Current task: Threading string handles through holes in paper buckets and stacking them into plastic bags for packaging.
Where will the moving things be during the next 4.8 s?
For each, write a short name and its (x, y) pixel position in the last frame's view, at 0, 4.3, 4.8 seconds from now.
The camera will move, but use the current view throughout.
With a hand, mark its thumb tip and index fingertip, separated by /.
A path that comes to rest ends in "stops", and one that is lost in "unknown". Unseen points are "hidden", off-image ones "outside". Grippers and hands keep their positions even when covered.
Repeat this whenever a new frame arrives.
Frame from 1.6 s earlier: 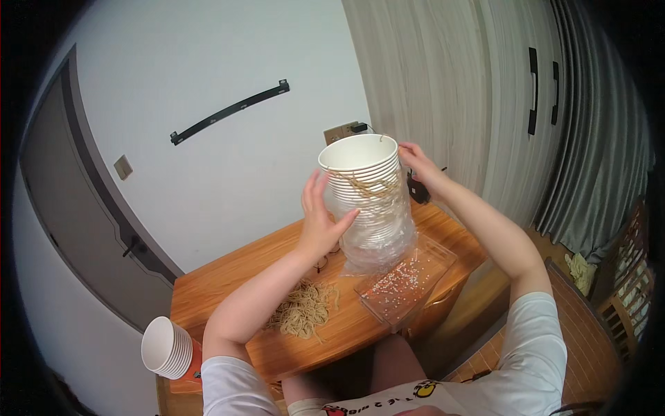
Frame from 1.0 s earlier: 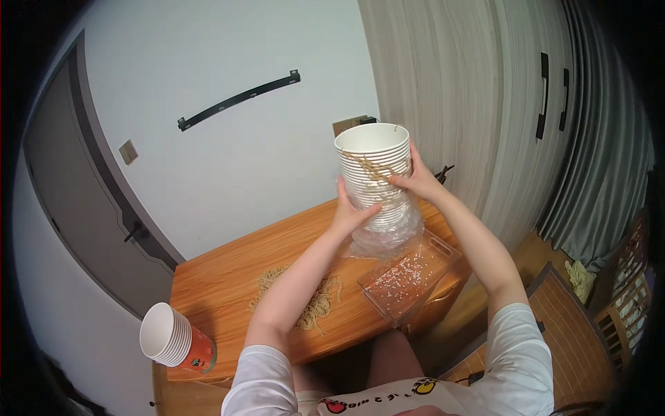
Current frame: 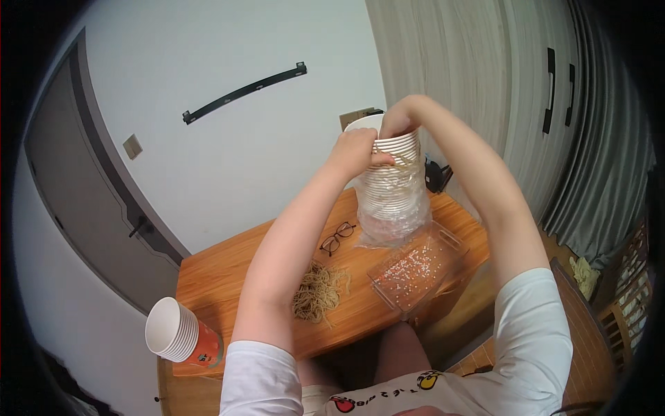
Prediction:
orange paper bucket with white interior: (164, 326) (164, 326) (238, 337)
left hand: (394, 164)/(371, 148) (248, 364)/(217, 355) (292, 350)/(238, 336)

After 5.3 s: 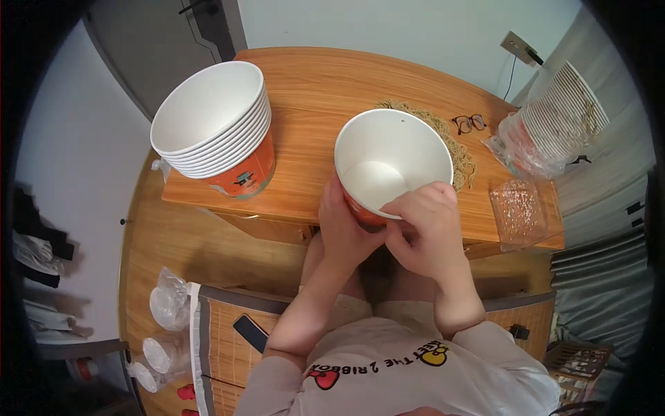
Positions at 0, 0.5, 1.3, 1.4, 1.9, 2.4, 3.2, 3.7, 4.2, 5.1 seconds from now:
orange paper bucket with white interior: (392, 170) (391, 164) (386, 158) (387, 157) (376, 150) (374, 149) (380, 151) (385, 161) stops
piece of twine string: hidden hidden hidden hidden hidden hidden (458, 177) (521, 287) (463, 248) (392, 275)
left hand: (399, 217)/(347, 167) (399, 210)/(351, 167) (396, 192)/(336, 159) (395, 191)/(335, 158) (390, 187)/(325, 159) (388, 183)/(322, 159) (394, 193)/(325, 164) (468, 253)/(469, 225) (455, 277)/(457, 265) (394, 235)/(402, 251)
right hand: (398, 224)/(392, 215) (399, 217)/(396, 213) (396, 200)/(399, 190) (397, 194)/(399, 187) (529, 171)/(529, 164) (516, 180)/(518, 173) (462, 163)/(467, 161) (531, 253)/(540, 252) (471, 243)/(485, 241) (388, 302)/(397, 300)

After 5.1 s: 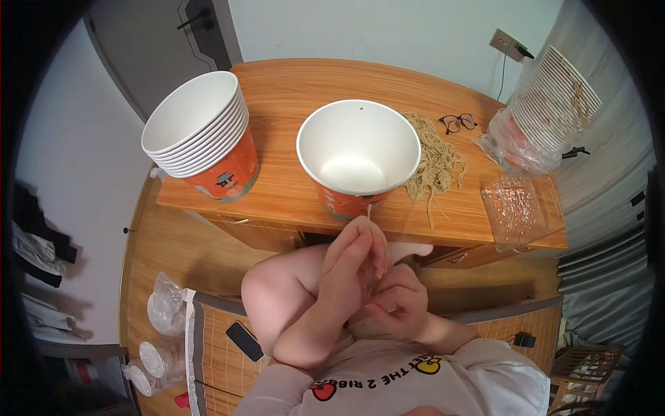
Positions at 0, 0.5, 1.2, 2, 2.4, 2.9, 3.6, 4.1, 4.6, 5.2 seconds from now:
piece of twine string: (368, 274) (312, 321) (357, 257) (374, 248) (357, 216) (353, 212) (348, 208) (360, 220) (357, 226) (364, 238)
left hand: (363, 230)/(374, 247) (315, 276)/(314, 298) (346, 255)/(354, 267) (366, 253)/(370, 251) (356, 224)/(357, 224) (355, 213)/(358, 212) (357, 214)/(349, 211) (351, 229)/(362, 222) (356, 240)/(358, 228) (360, 253)/(359, 240)
right hand: (368, 304)/(377, 302) (333, 344)/(336, 336) (363, 257)/(377, 219) (373, 235)/(387, 242) (402, 216)/(417, 191) (396, 201)/(405, 178) (368, 194)/(363, 174) (366, 277)/(355, 248) (370, 253)/(384, 231) (366, 269)/(378, 261)

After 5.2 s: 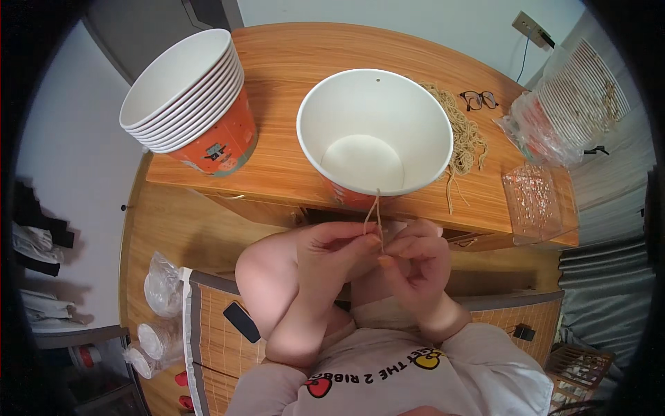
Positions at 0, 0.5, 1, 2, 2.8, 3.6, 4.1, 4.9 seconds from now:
left hand: (372, 239)/(371, 224) (376, 241)/(371, 222) (382, 260)/(380, 240) (367, 250)/(360, 236) (372, 248)/(366, 235) (372, 248)/(369, 232) (371, 246)/(370, 236) (369, 242)/(365, 234)
right hand: (378, 257)/(393, 251) (388, 247)/(421, 242) (389, 250)/(419, 249) (378, 252)/(413, 261) (379, 250)/(381, 241) (385, 245)/(424, 258) (385, 245)/(392, 238) (384, 240)/(395, 242)

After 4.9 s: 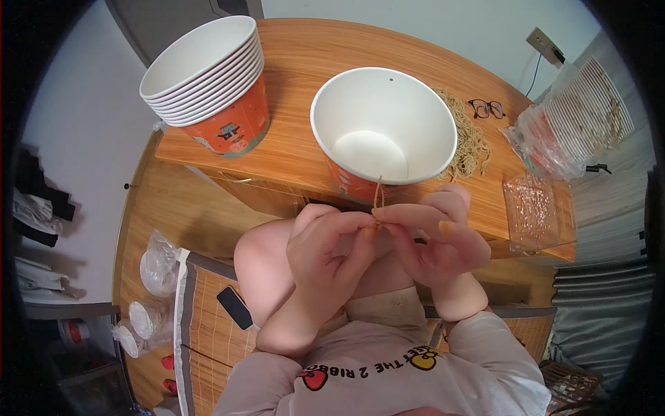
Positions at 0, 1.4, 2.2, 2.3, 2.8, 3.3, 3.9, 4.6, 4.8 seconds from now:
left hand: (370, 229)/(367, 220) (376, 220)/(371, 216) (379, 221)/(374, 215) (379, 221)/(375, 215) (377, 221)/(374, 217) (360, 210)/(364, 198) (368, 209)/(375, 198) (366, 210)/(370, 198) (364, 212)/(368, 203)
right hand: (385, 227)/(395, 229) (390, 215)/(405, 205) (394, 218)/(434, 208) (392, 218)/(419, 208) (397, 215)/(434, 196) (386, 219)/(421, 201) (378, 214)/(405, 199) (378, 216)/(399, 201) (379, 226)/(411, 208)

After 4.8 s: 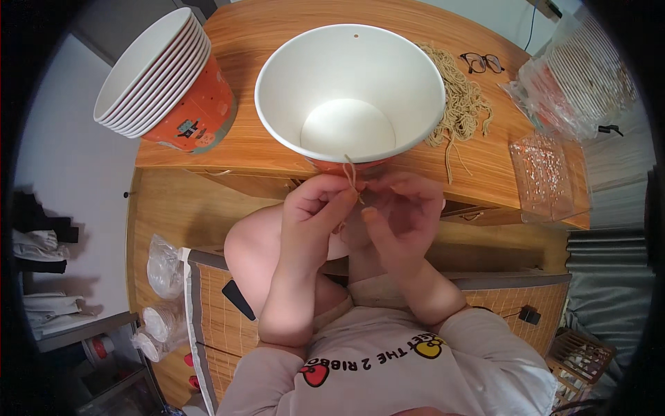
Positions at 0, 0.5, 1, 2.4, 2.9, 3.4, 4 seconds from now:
orange paper bucket with white interior: (350, 99) (350, 99) (350, 99) (350, 99) (350, 99) (350, 99) (367, 172)
piece of twine string: (354, 187) (352, 191) (357, 186) (369, 198) (364, 222) (375, 239) (488, 198)
left hand: (346, 192)/(350, 182) (346, 187)/(350, 179) (349, 190)/(356, 179) (361, 213)/(367, 204) (349, 173)/(365, 173) (363, 183)/(302, 152) (337, 229)/(263, 125)
right hand: (364, 208)/(399, 184) (360, 201)/(386, 177) (364, 198)/(390, 177) (368, 225)/(395, 200) (362, 261)/(384, 274) (372, 284)/(398, 291) (550, 197)/(549, 188)

